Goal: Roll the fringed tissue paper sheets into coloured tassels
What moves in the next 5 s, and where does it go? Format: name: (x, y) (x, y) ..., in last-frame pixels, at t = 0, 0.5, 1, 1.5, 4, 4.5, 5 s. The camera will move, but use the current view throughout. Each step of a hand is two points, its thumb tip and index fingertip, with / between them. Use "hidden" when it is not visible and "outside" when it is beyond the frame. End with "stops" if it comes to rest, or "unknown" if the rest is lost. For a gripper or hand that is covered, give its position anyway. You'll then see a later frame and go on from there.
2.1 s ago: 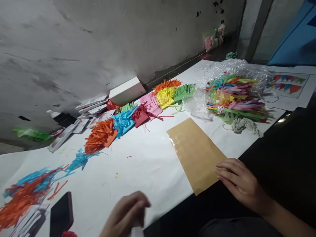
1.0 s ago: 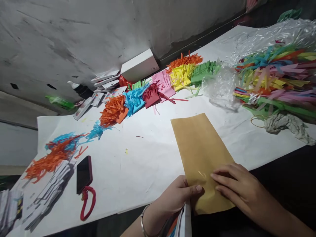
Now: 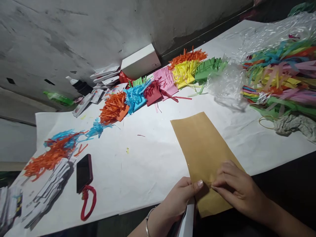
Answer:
tan sheet of clear round stickers: (207, 163) (185, 123) stops
white printed garland packet: (187, 221) (180, 218) (193, 210) (192, 208) hidden hidden (54, 112)
left hand: (206, 182)/(214, 188) (152, 169)/(154, 163) (171, 230)/(176, 216) (169, 218)/(173, 207) unknown
right hand: (216, 183)/(216, 191) outside/(204, 190) (199, 211)/(187, 192) (188, 229)/outside outside unknown

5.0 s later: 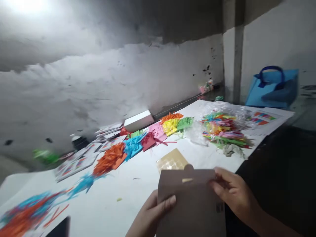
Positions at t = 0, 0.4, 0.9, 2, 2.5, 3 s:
white printed garland packet: (191, 204) (188, 203) (198, 191) (166, 181) (162, 213) (173, 203)
left hand: (175, 200)/(177, 191) (173, 193)/(181, 184) (187, 187)/(191, 179) (166, 202)/(161, 183) outside/(146, 223) (156, 232)/(167, 203)
right hand: (212, 180)/(211, 184) (191, 184)/(184, 181) (204, 172)/(195, 166) (178, 212)/(167, 203) (182, 193)/(169, 190) (179, 180)/(170, 184)

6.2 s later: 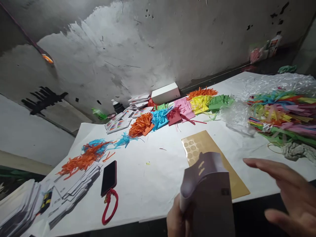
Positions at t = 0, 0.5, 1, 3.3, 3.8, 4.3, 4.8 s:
white printed garland packet: (208, 201) (220, 195) (220, 208) (216, 205) (220, 203) (216, 209) (215, 208)
right hand: (251, 201)/(247, 165) (228, 203)/(225, 202) (232, 199)/(229, 198) (236, 189)/(237, 178) unknown

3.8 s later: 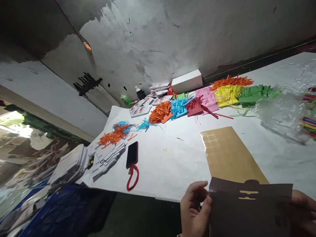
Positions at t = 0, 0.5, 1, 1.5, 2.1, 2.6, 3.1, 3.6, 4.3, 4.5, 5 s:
white printed garland packet: (249, 212) (244, 216) (246, 216) (243, 220) (246, 228) (247, 227) (247, 221) (245, 220) (245, 218) (245, 218) (246, 221)
left hand: (210, 196)/(208, 190) (211, 202)/(218, 202) (214, 197)/(220, 187) (217, 209)/(220, 203) (224, 201)/(226, 179) (228, 196)/(224, 176) (227, 191)/(223, 164) (229, 184)/(225, 172) (235, 188)/(227, 172) (238, 192)/(228, 172) (229, 184)/(226, 173)

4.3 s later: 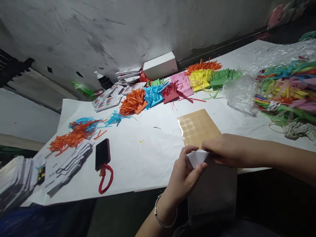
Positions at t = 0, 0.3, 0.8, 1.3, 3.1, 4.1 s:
tan sheet of clear round stickers: (199, 129) (199, 129) (199, 129) (199, 129) (210, 149) (219, 156)
white printed garland packet: (212, 187) (212, 187) (212, 189) (215, 191) (161, 167) (161, 167)
left hand: (205, 164)/(198, 151) (207, 166)/(199, 151) (200, 162)/(198, 152) (192, 159)/(200, 168) (175, 168)/(182, 170) (214, 178)/(216, 177)
right hand: (213, 157)/(206, 157) (212, 160)/(205, 158) (210, 160)/(210, 161) (216, 167)/(234, 170) (227, 176)/(221, 160) (221, 171)/(219, 175)

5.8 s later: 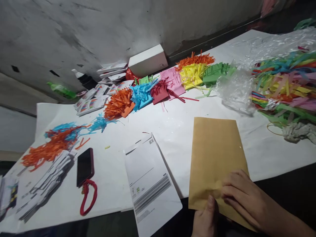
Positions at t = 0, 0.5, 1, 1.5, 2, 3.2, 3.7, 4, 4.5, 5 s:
tan sheet of clear round stickers: (219, 168) (220, 153) stops
white printed garland packet: (151, 183) (151, 183) (159, 172) (158, 174) (162, 175) (145, 156) (147, 159) (149, 161) (151, 163) (159, 167)
multicoloured bundle of fringed tissue: (286, 105) (286, 105) (286, 105) (286, 105) (286, 105) (286, 105) (286, 105) (286, 92) (225, 160) (218, 161)
crumpled grey-white rag: (299, 132) (299, 132) (299, 132) (299, 132) (299, 132) (299, 132) (299, 132) (299, 132) (290, 158) (309, 179)
left hand: (210, 194)/(220, 192) (170, 227)/(174, 210) (131, 159)/(134, 152) (132, 162)/(135, 152) (141, 166)/(141, 158) (101, 171)/(81, 161) unknown
right hand: (228, 197)/(224, 201) (187, 165)/(193, 165) (134, 149)/(139, 148) (135, 152)/(140, 150) (139, 149)/(139, 143) (178, 195)/(156, 190) (257, 118)/(245, 112) (288, 95)/(284, 91) (218, 189)/(202, 181) (197, 186)/(189, 182)

